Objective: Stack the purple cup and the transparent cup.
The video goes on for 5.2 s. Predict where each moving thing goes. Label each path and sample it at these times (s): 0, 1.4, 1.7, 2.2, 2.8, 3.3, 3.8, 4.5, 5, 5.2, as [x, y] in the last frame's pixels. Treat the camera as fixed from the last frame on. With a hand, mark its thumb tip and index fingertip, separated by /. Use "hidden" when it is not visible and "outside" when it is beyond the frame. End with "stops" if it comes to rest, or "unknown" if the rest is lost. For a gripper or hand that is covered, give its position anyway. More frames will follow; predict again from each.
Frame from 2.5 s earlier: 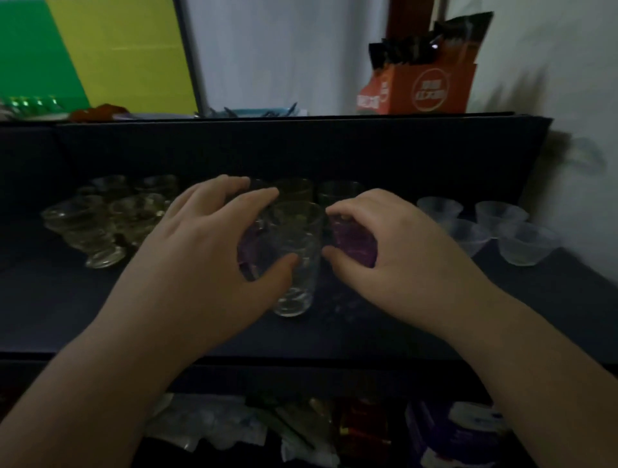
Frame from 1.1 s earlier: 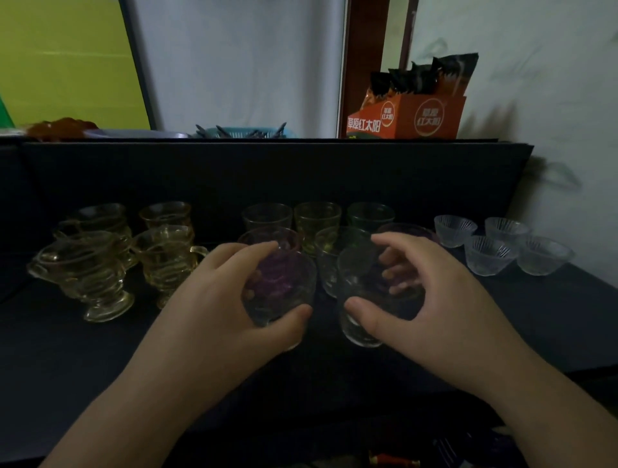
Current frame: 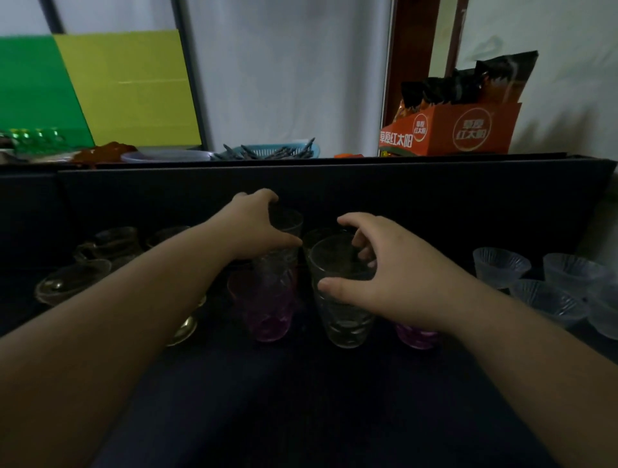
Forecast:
transparent tumbler: [345, 282] [346, 288] [346, 288] [346, 288] [346, 288] [346, 288] [359, 285] [231, 194] [260, 179] [274, 202]
transparent tumbler: [346, 304] [346, 304] [346, 304] [346, 304] [346, 304] [346, 304] [352, 316] [231, 217] [260, 199] [272, 225]
purple tumbler: [264, 303] [277, 301] [268, 273] [339, 188] [337, 232] [329, 245] [326, 233] [323, 246] [326, 220] [339, 194]
purple tumbler: [418, 323] [419, 306] [431, 292] [424, 198] [389, 234] [391, 245] [390, 252] stops
yellow tumbler: [323, 244] [323, 244] [323, 244] [323, 244] [323, 244] [323, 244] [324, 253] [325, 263] [329, 241] [339, 218]
left hand: [303, 243]/[275, 193] [303, 319]/[296, 249] [290, 293]/[297, 225] [364, 195]/[359, 152] [361, 245]/[350, 204] [352, 212]/[342, 203] [393, 301]/[369, 236] [264, 194]/[245, 135] [288, 180]/[267, 133] [302, 211]/[288, 163]
right hand: [321, 285]/[333, 212] [391, 320]/[390, 266] [403, 304]/[409, 260] [393, 196]/[401, 164] [364, 245]/[369, 205] [372, 262]/[377, 210] [382, 236]/[376, 188] [308, 270]/[305, 213] [311, 244]/[308, 197] [321, 215]/[321, 167]

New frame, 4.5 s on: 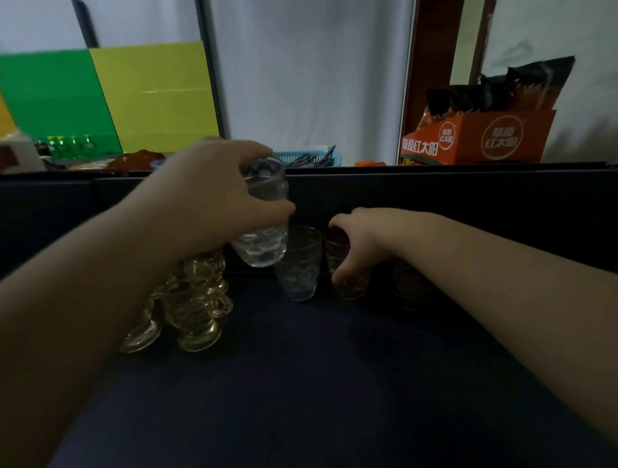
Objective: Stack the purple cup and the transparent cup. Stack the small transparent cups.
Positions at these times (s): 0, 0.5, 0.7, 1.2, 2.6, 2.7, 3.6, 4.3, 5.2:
transparent tumbler: [299, 259] [299, 259] [299, 259] [299, 259] [279, 261] [279, 261] [283, 252] stops
transparent tumbler: [261, 205] [287, 189] [300, 211] [308, 233] [282, 229] stops
transparent tumbler: [261, 227] [287, 208] [298, 234] [307, 251] [281, 247] [282, 246] [282, 240] stops
transparent tumbler: [299, 273] [299, 273] [299, 273] [299, 273] [280, 277] [281, 276] [283, 270] stops
purple tumbler: [348, 256] [353, 230] [367, 205] [430, 175] [341, 229] stops
purple tumbler: [415, 272] [415, 272] [415, 272] [415, 272] [342, 257] [341, 256] stops
yellow tumbler: [349, 273] [355, 252] [366, 229] [425, 205] [341, 245] stops
green tumbler: [414, 289] [414, 289] [414, 289] [414, 289] [343, 275] [343, 274] [343, 269] stops
small ribbed transparent cup: [591, 335] [591, 335] [591, 335] [591, 335] [591, 335] [591, 335] [591, 335] outside [544, 272]
left hand: [296, 205]/[277, 147] [317, 191]/[295, 144] [329, 222]/[314, 173] [339, 245]/[320, 194] [306, 248]/[294, 192] [307, 247]/[295, 191] [537, 370]/[513, 297] outside/[594, 306] [580, 287]/[512, 245]
right hand: [333, 280]/[329, 222] [337, 255]/[333, 207] [349, 226]/[348, 178] [412, 194]/[411, 133] [318, 250]/[332, 191] [317, 249]/[332, 191] outside/[615, 297] outside outside

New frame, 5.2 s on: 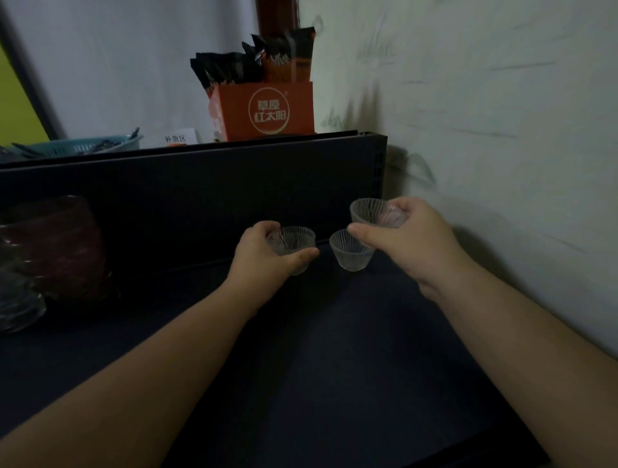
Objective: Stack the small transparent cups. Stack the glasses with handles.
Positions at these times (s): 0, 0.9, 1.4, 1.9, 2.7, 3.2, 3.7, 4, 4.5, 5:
small ribbed transparent cup: [292, 242] [182, 260] [169, 262] [169, 262] [169, 262] [169, 262] [169, 262] hidden hidden hidden
small ribbed transparent cup: [377, 216] [271, 255] [196, 219] [163, 245] [156, 248] [156, 248] [156, 248] [156, 248] [156, 248] hidden
small ribbed transparent cup: [294, 259] [180, 274] [171, 272] [171, 272] [171, 272] [171, 272] [171, 272] hidden hidden hidden
small ribbed transparent cup: [351, 250] [275, 266] [202, 232] [168, 254] [158, 257] [158, 257] [158, 257] [158, 257] [158, 257] hidden
left hand: [316, 251]/[277, 220] [205, 275]/[176, 256] [184, 301]/[130, 242] [68, 351]/[35, 271] outside outside outside outside outside outside
right hand: [347, 228]/[377, 208] [248, 281]/[277, 236] [169, 244]/[210, 197] [134, 266]/[178, 226] outside outside outside outside outside outside

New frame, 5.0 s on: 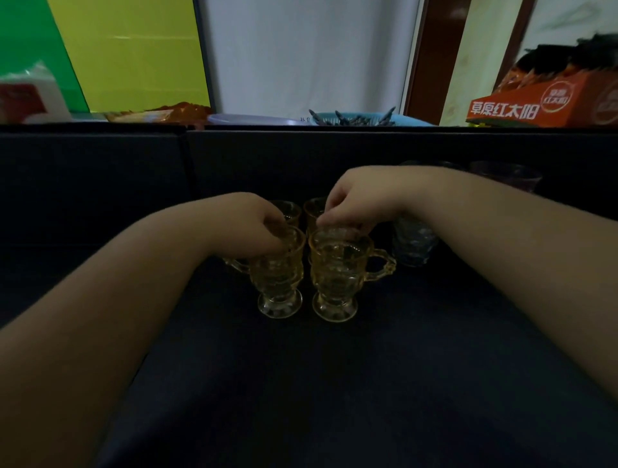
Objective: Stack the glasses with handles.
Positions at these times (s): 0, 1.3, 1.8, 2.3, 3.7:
amber glass with handle: [277, 272] [281, 270] [280, 269] [280, 270] [301, 253]
amber glass with handle: [339, 274] [340, 273] [339, 274] [338, 270] [353, 253]
amber glass with handle: [282, 216] [285, 214] [284, 214] [286, 215] [307, 206]
amber glass with handle: [325, 219] [325, 218] [324, 218] [325, 217] [343, 209]
left hand: [287, 246]/[294, 237] [290, 235]/[296, 221] [284, 236]/[297, 219] [285, 235]/[294, 219] [310, 224]/[313, 211]
right hand: [315, 220]/[323, 227] [315, 218]/[311, 225] [336, 223]/[313, 222] [326, 242]/[324, 232] [343, 226]/[349, 221]

